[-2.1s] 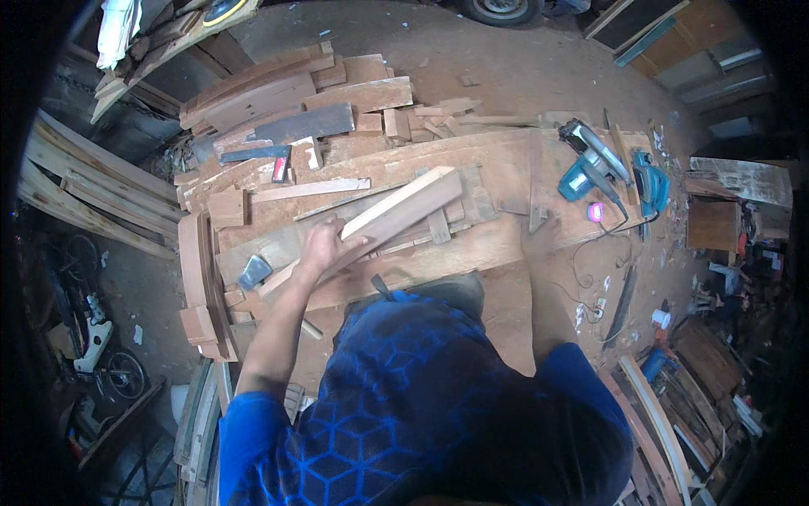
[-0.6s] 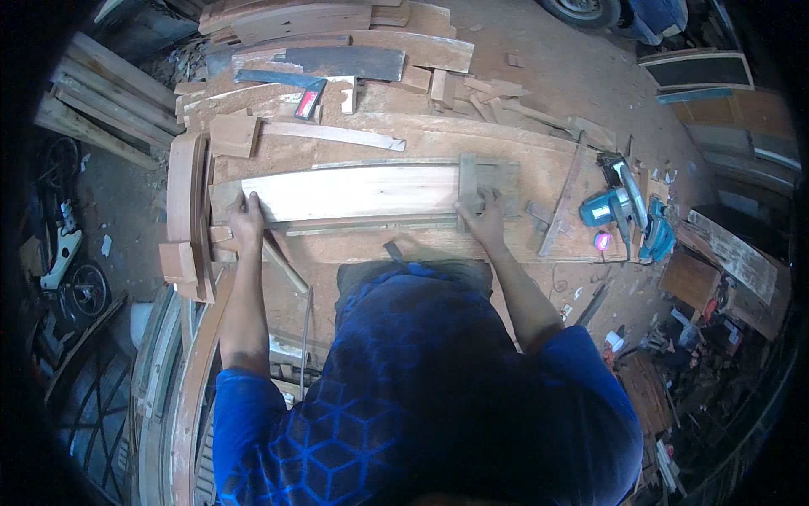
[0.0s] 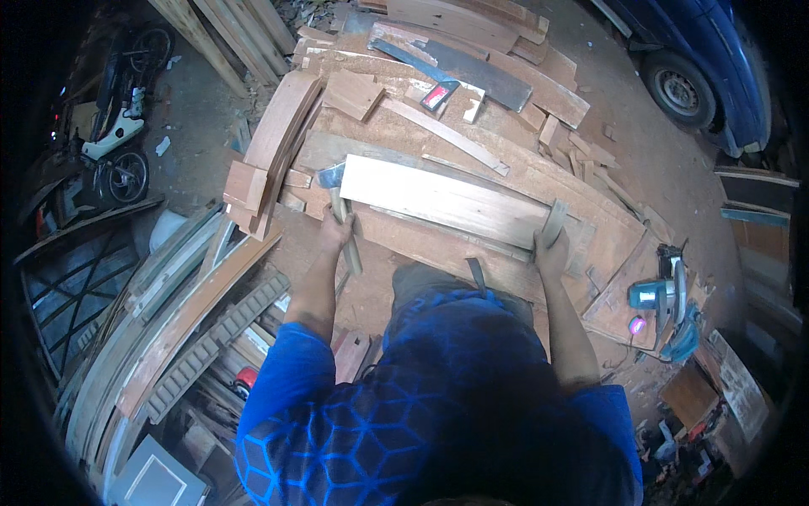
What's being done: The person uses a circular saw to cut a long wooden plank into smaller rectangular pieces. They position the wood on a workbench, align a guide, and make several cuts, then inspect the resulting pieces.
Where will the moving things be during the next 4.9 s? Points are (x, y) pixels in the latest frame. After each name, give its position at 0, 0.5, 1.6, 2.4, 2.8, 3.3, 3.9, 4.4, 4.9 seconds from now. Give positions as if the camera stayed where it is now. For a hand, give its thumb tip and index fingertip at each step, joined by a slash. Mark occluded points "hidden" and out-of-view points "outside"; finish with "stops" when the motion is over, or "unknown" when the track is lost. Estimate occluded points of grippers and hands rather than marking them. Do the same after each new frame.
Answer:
long pale wooden plank: (442, 202) (442, 202) (570, 241) (567, 237) (582, 241) (559, 230) (579, 243) (593, 247) (590, 246)
teal circular saw: (662, 293) (662, 293) (662, 293) (662, 293) (662, 293) (662, 293) (674, 293) (696, 331) (651, 316)
wooden-handled hammer: (339, 205) (325, 171) (350, 188) stops
thin wooden T-square guide: (614, 278) (614, 278) (614, 278) (590, 320) (651, 368) (682, 331) (659, 348) stops
left hand: (349, 214)/(330, 202) (332, 180)/(308, 172) (488, 206)/(485, 202) (484, 208)/(486, 209) (498, 206)/(495, 204) (486, 202)/(486, 202) (504, 208)/(501, 204) (521, 214)/(519, 211) (516, 206)/(517, 205)
right hand: (538, 233)/(559, 224) (535, 233)/(558, 227) (626, 263)/(636, 260) (575, 355)/(584, 345) (610, 393)/(622, 389) (654, 352)/(666, 353) (667, 311)/(675, 303) (692, 355)/(700, 350) (649, 341)/(658, 329)

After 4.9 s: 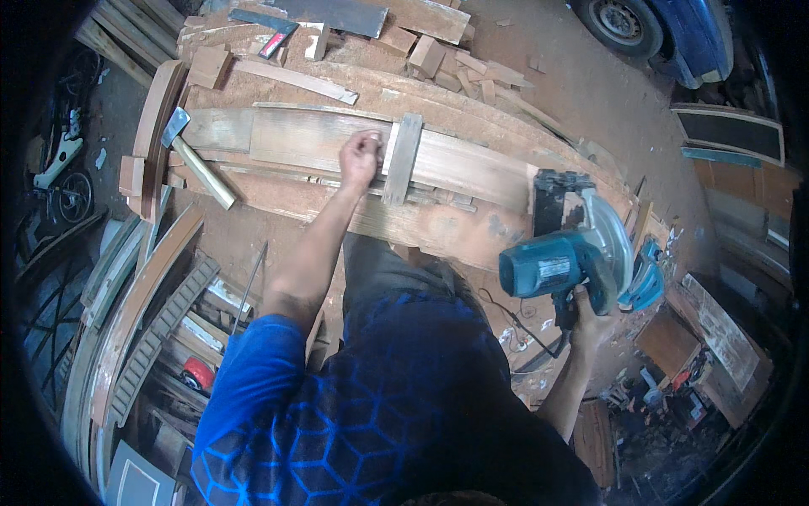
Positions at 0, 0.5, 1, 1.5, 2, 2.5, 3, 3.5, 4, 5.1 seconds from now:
long pale wooden plank: (490, 175) (502, 180) (488, 176) (496, 177) (508, 177) (507, 180) (503, 173) (503, 167) stops
teal circular saw: (571, 253) (535, 288) (623, 278) (616, 237) stops
left hand: (377, 138)/(381, 137) (388, 143)/(388, 142) (381, 138)/(381, 140) (386, 142)/(385, 141) stops
right hand: (579, 290)/(592, 273) (538, 319)/(546, 305) (610, 296)/(620, 290) (593, 256)/(617, 240) (460, 201)/(463, 136) (459, 198)/(455, 134) stops

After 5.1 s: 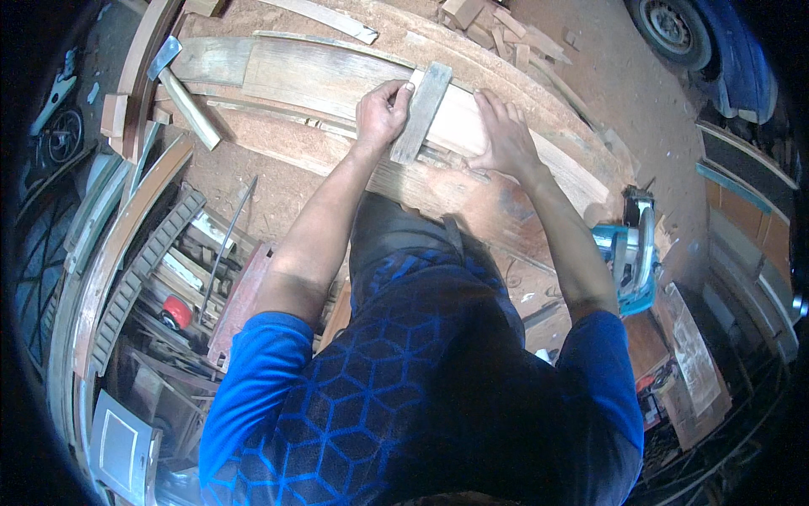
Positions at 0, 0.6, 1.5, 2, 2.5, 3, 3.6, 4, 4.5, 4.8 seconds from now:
teal circular saw: (629, 245) (629, 245) (627, 244) (638, 251) (602, 305) (617, 266) (620, 254) (618, 260) (552, 266) (483, 244)
right hand: (474, 166)/(481, 94) (478, 158)/(481, 90) (598, 242)/(628, 240) (634, 269)/(645, 265) (605, 332)/(611, 329) (618, 283)/(633, 277) (624, 275)/(637, 272) (623, 283)/(634, 280) (564, 308)/(572, 294) (496, 275)/(498, 261)

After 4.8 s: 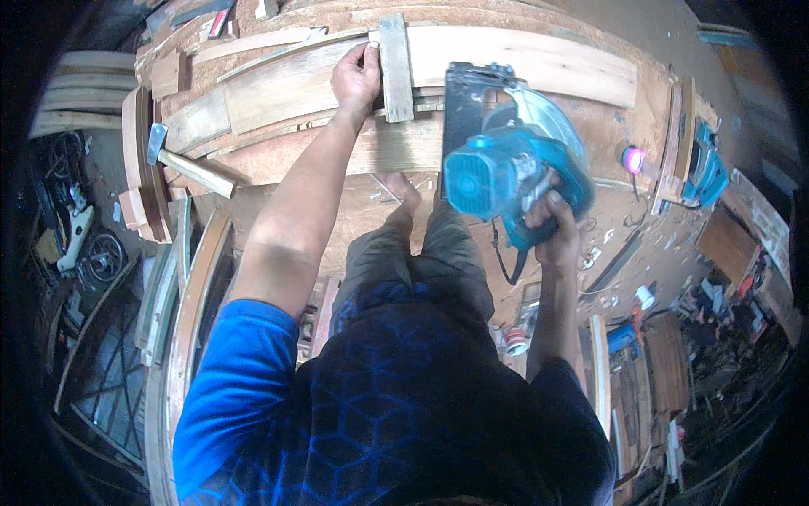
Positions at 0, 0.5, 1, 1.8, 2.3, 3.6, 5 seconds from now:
teal circular saw: (516, 158) (486, 158) (492, 138) (490, 96) (494, 75) (485, 13) (667, 89)
left hand: (373, 47)/(371, 47) (372, 47)/(371, 46) (371, 47)/(370, 48) (369, 53)/(370, 53) (369, 55)/(371, 55) (371, 60)/(370, 62) (258, 104)/(266, 106)
right hand: (552, 194)/(548, 181) (511, 189)/(517, 178) (512, 175)/(518, 165) (513, 156)/(519, 144) (517, 139)/(521, 131) (524, 84)/(521, 77) (656, 102)/(662, 97)

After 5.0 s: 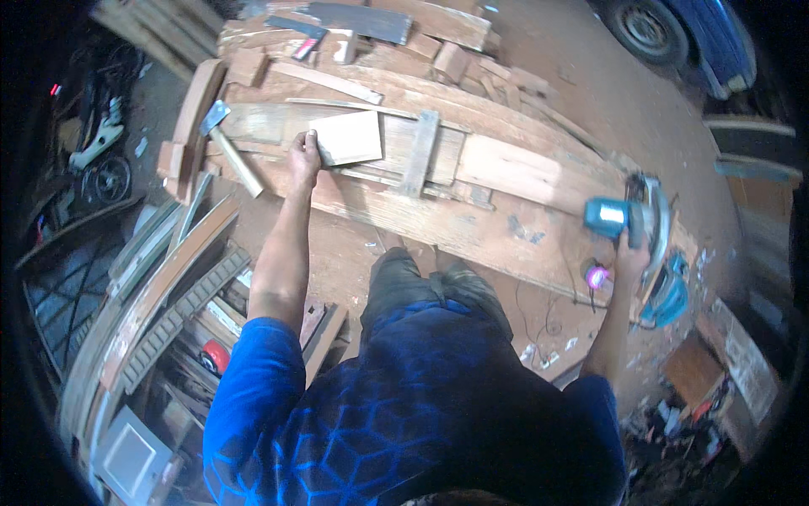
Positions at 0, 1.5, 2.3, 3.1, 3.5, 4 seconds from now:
short pale wooden block: (346, 138) (191, 167) (128, 158) (127, 152) (136, 145) (111, 159)
short reddish-brown wooden block: (171, 159) (153, 155) (133, 161) (132, 160) (139, 152) (121, 164)
left hand: (310, 132)/(314, 135) (170, 141)/(155, 158) (150, 151)/(193, 113) (150, 156)/(195, 112) (162, 144)/(209, 112) (159, 211)/(135, 128)
right hand: (627, 228)/(635, 225) (218, 167)/(241, 145) (182, 197)/(160, 95) (192, 194)/(171, 93) (191, 195)/(185, 92) (205, 188)/(168, 117)

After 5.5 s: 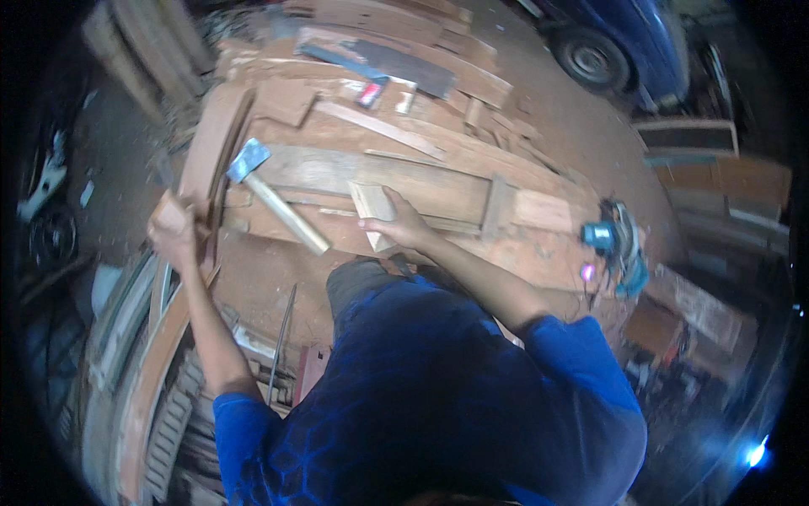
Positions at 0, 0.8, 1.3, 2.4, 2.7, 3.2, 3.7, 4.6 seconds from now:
long pale wooden plank: (550, 213) (575, 221) (572, 224) (645, 255) (573, 226) (460, 202) (429, 190) (479, 198)
short pale wooden block: (374, 215) (343, 190) (357, 202) (357, 202) (345, 192) (282, 178) stops
short reddish-brown wooden block: (171, 218) (185, 227) stops
left hand: (192, 209)/(153, 217) (315, 189)/(310, 186) (481, 224)/(463, 202) (480, 227)/(461, 191) (364, 211)/(327, 166) (311, 192)/(287, 152) (357, 201)/(319, 162) (417, 214)/(396, 170)
right hand: (360, 225)/(384, 185) (497, 224)/(506, 187) (530, 233)/(529, 196) (583, 276)/(612, 224) (613, 232)/(613, 216) (498, 221)/(490, 214) (471, 216)/(469, 212) (509, 209)/(515, 205)

